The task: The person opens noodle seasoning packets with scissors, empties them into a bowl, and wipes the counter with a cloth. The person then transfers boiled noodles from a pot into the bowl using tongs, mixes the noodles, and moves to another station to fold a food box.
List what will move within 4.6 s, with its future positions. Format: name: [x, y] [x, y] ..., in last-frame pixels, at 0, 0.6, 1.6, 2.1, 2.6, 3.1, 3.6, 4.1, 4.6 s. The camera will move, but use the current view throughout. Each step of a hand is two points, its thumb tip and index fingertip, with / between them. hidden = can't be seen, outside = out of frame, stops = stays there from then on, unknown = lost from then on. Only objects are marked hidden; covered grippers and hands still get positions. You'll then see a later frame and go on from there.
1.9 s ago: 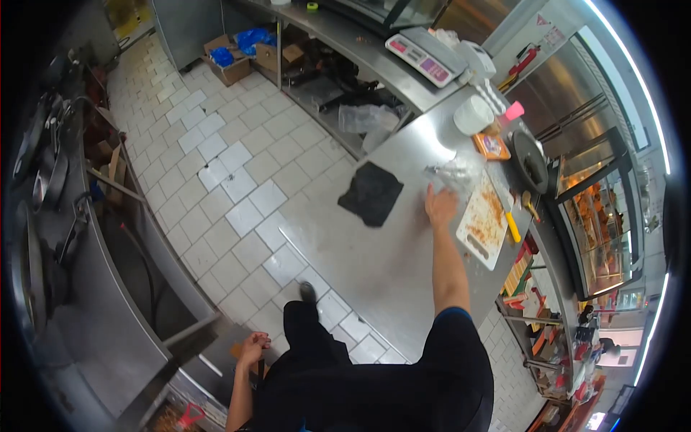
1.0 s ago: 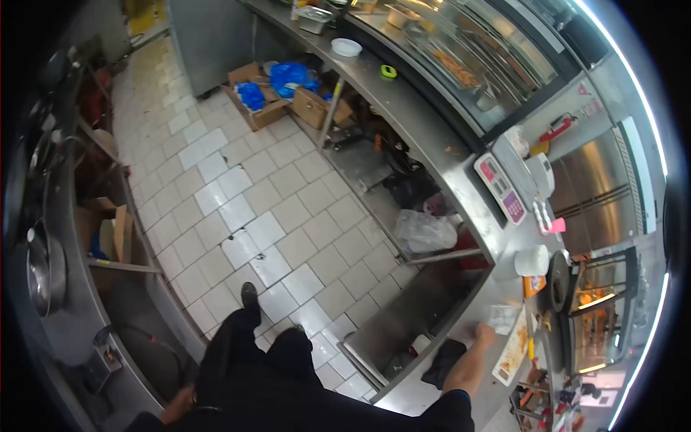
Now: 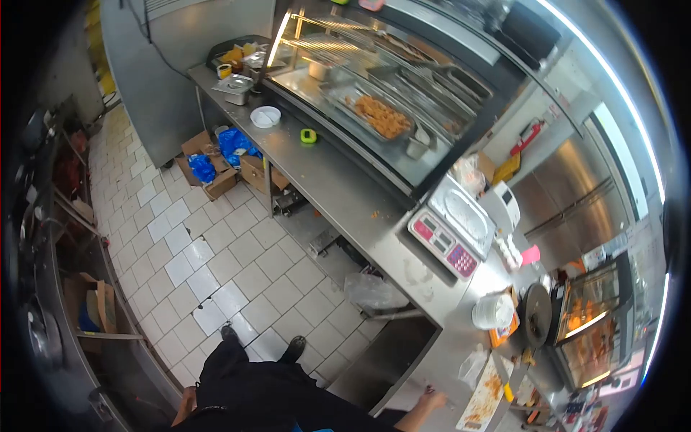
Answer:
metal tongs: [445, 400] [272, 255] [117, 119] [101, 110] [89, 104] [86, 108] [83, 111] [49, 96] hidden
steel mixing bowl: hidden hidden [51, 134] [51, 134] [51, 134] [51, 134] [51, 136] [47, 149] [39, 173]
left hand: [203, 389]/[203, 392] [182, 337]/[182, 340] [133, 254]/[134, 260] [80, 179]/[81, 180] [51, 145]/[48, 144] [44, 147]/[40, 148] [43, 142]/[42, 148] [46, 148]/[45, 152] [29, 156]/[28, 162]
right hand: [444, 384]/[438, 382] [268, 259]/[265, 269] [122, 123]/[126, 126] [137, 147]/[140, 149] [91, 105]/[95, 106] [102, 118]/[103, 118] [87, 108]/[88, 109] [52, 93]/[53, 95] unknown

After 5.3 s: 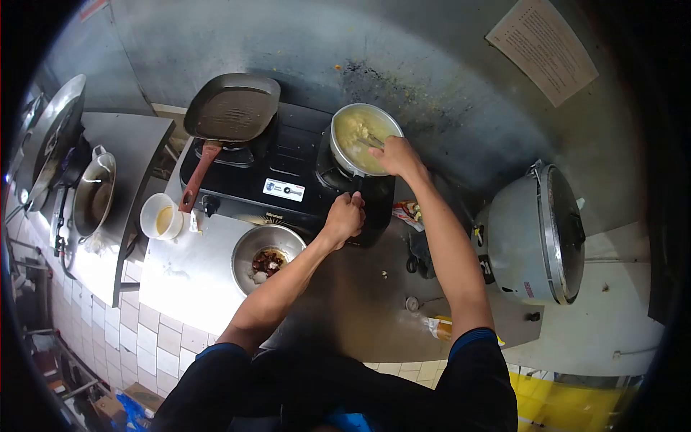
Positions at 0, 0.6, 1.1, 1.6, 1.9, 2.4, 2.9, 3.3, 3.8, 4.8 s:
metal tongs: [375, 144] [342, 166] [254, 276] [231, 298] [223, 296] [232, 301] [233, 287] [237, 280] [238, 272] [307, 274]
saucepan with black handle: [366, 139] [333, 171] [227, 280] [199, 291] [208, 289] [215, 284] [209, 283] [206, 281] [209, 281] [199, 284]
boiled yellow noodles: [362, 136] [307, 163] [209, 293] [194, 303] [196, 300] [193, 306] [193, 301] [195, 295] [172, 297] [253, 284]
left hand: [358, 187]/[362, 201] [321, 243]/[328, 259] [266, 358]/[258, 360] [234, 371]/[224, 367] [235, 368]/[225, 366] [245, 361]/[235, 358] [243, 358]/[233, 357] [242, 355]/[231, 354] [245, 353]/[235, 350] [237, 354]/[228, 353]
right hand: [369, 148]/[385, 151] [352, 175]/[360, 163] [270, 282]/[280, 267] [238, 312]/[261, 304] [218, 303]/[239, 298] [227, 305]/[249, 302] [228, 294]/[256, 288] [232, 289]/[264, 289] [224, 279]/[272, 278] [299, 279]/[328, 275]

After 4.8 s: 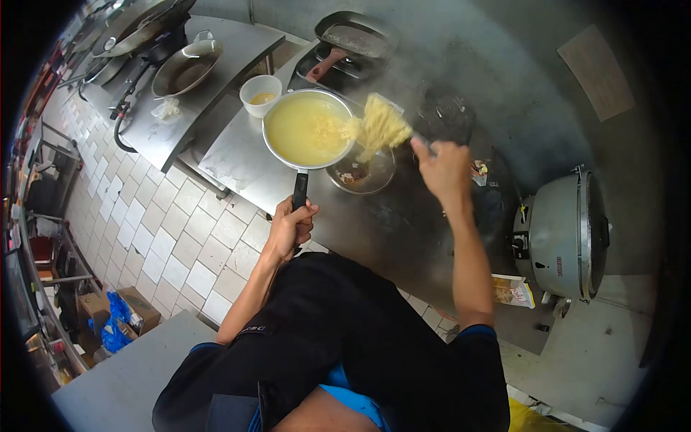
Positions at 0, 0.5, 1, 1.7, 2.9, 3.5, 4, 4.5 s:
metal tongs: [419, 139] [392, 168] [403, 162] [362, 140] [380, 108] [396, 177] [393, 202] [407, 178]
saucepan with black handle: [309, 129] [313, 131] [318, 130] [321, 132] [323, 129] [318, 131] stops
boiled yellow noodles: [380, 125] [366, 170] [362, 172] [362, 172] [362, 172] [362, 165] [365, 173] [365, 173]
right hand: [415, 138]/[432, 149] [401, 172]/[411, 166] [416, 164]/[432, 164] [378, 139]/[394, 132] [391, 117]/[403, 133] [401, 179]/[411, 193] [397, 210]/[406, 208] [417, 181]/[426, 192]

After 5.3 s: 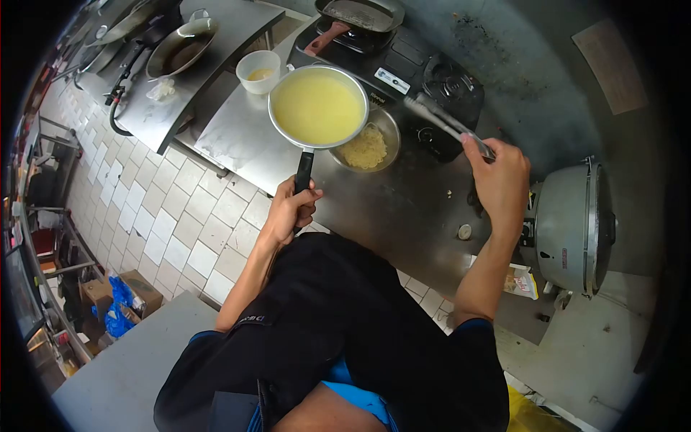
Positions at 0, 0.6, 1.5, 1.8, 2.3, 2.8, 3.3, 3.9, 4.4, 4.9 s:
metal tongs: [446, 122] [351, 113] [420, 48] [481, 67] [384, 171] [384, 180] [388, 178] [398, 173] [369, 180] [196, 264]
steel mixing bowl: [367, 140] [367, 140] [367, 140] [367, 140] [367, 140] [367, 140] [367, 140] [390, 132] [333, 166] [181, 287]
saucepan with black handle: [317, 106] [330, 110] [339, 111] [331, 107] [323, 92] [447, 74] [477, 78] [476, 75] [476, 75] hidden
boiled yellow noodles: [364, 148] [364, 148] [364, 148] [364, 148] [371, 145] [387, 149] [381, 147] [373, 141] [331, 172] [189, 284]
left hand: [318, 190]/[312, 185] [328, 196]/[316, 190] [330, 192]/[323, 186] [325, 190]/[316, 185] [312, 185]/[305, 178] [423, 131]/[416, 129] [466, 109]/[456, 108] [354, 110]/[344, 101] [295, 177]/[287, 162] [180, 312]/[170, 307]
right hand: [465, 133]/[481, 150] [352, 120]/[372, 125] [445, 87]/[445, 95] [497, 115]/[490, 120] [390, 180]/[397, 189] [384, 188]/[393, 191] [392, 190]/[397, 194] [404, 185]/[411, 179] [379, 186]/[372, 175] [208, 257]/[202, 248]

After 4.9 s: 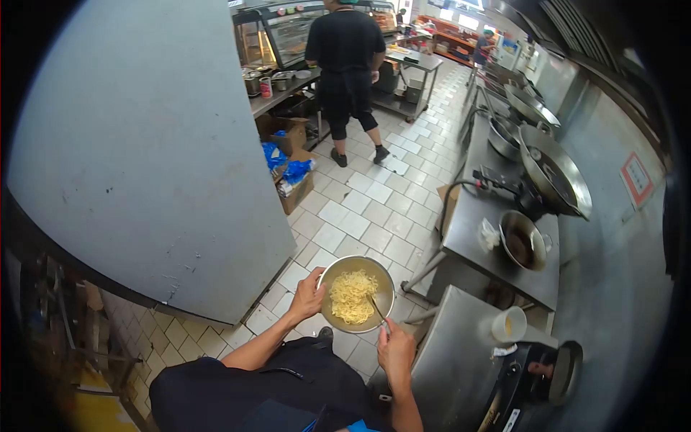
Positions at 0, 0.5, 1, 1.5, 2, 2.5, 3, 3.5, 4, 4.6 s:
metal tongs: [378, 312] [383, 233] [415, 159] [432, 117] [452, 96] [447, 95] stops
steel mixing bowl: [355, 294] [360, 218] [389, 148] [413, 109] [443, 103] [438, 92] [437, 89] [438, 90] [438, 90] [432, 88]
boiled yellow noodles: [352, 297] [360, 219] [388, 147] [412, 111] [441, 97] [437, 88] [435, 86] [437, 88] [437, 88] [432, 87]
left hand: [324, 282]/[327, 270] [334, 211]/[334, 202] [370, 140]/[369, 133] [399, 106]/[399, 102] [432, 100]/[433, 97] [428, 85]/[428, 84] [427, 83]/[428, 81] [427, 83]/[429, 82] [428, 83]/[429, 82] [422, 82]/[422, 80]
right hand: [388, 326]/[392, 318] [388, 242]/[391, 238] [417, 165]/[418, 165] [434, 120]/[433, 120] [454, 95]/[455, 99] [449, 96]/[450, 97] stops

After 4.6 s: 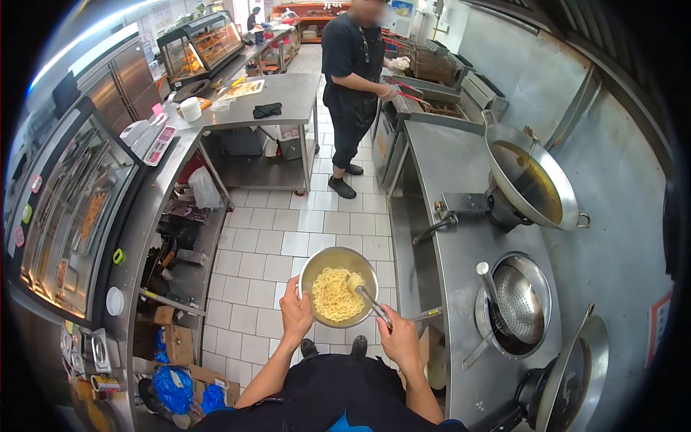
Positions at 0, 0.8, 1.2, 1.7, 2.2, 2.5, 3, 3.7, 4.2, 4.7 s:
metal tongs: [373, 303] [349, 316] [347, 317] [336, 320] [337, 313] [335, 309] [257, 334] [171, 308] [151, 307] [177, 282]
steel mixing bowl: [338, 286] [329, 286] [327, 292] [316, 296] [311, 296] [309, 290] [240, 325] [155, 312] [136, 317] [163, 263]
boiled yellow noodles: [337, 294] [320, 292] [319, 300] [308, 304] [303, 305] [307, 300] [239, 329] [158, 313] [137, 316] [167, 263]
left hand: [305, 288]/[303, 274] [302, 291]/[299, 276] [298, 297]/[290, 279] [291, 302]/[283, 285] [286, 302]/[278, 284] [283, 300]/[277, 287] [228, 351]/[218, 343] [155, 339]/[148, 336] [142, 341]/[135, 339] [145, 278]/[142, 270]
right hand: [380, 318]/[385, 305] [358, 327]/[357, 315] [351, 324]/[354, 309] [345, 323]/[351, 310] [351, 319]/[357, 302] [341, 321]/[350, 305] [273, 345]/[261, 309] [92, 256]/[89, 246] [31, 267]/[33, 259] [364, 291]/[369, 295]

